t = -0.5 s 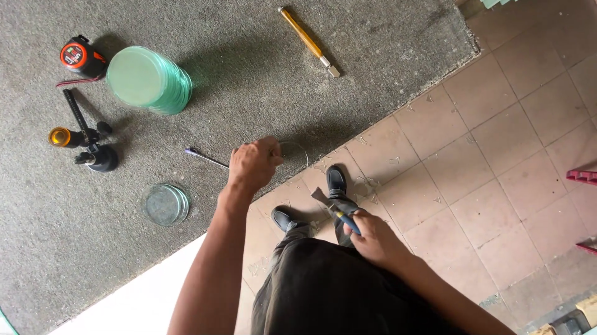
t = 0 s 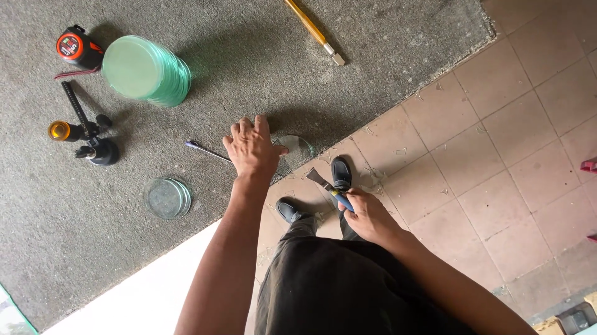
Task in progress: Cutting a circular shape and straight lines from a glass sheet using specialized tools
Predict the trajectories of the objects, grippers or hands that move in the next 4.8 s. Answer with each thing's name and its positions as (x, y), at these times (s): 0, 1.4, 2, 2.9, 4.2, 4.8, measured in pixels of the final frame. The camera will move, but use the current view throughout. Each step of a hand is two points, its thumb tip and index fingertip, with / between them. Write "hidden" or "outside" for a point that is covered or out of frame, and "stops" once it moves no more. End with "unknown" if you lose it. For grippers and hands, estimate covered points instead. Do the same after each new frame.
blue-handled pliers: (331, 189) (328, 189) (364, 186) (372, 33) stops
clear glass disc: (293, 154) (292, 154) (294, 145) (172, 195) hidden hidden
small stack of glass discs: (169, 198) (169, 198) (169, 198) (169, 198) (181, 165) (152, 66)
left hand: (285, 153)/(262, 124) (285, 152)/(264, 127) (286, 155)/(267, 138) (167, 204)/(147, 209) (202, 179)/(166, 141) (184, 102)/(126, 23)
right hand: (347, 209)/(343, 207) (337, 205)/(337, 197) (366, 203)/(363, 202) (232, 192)/(232, 176) (183, 165)/(192, 170) (248, 142)/(257, 147)

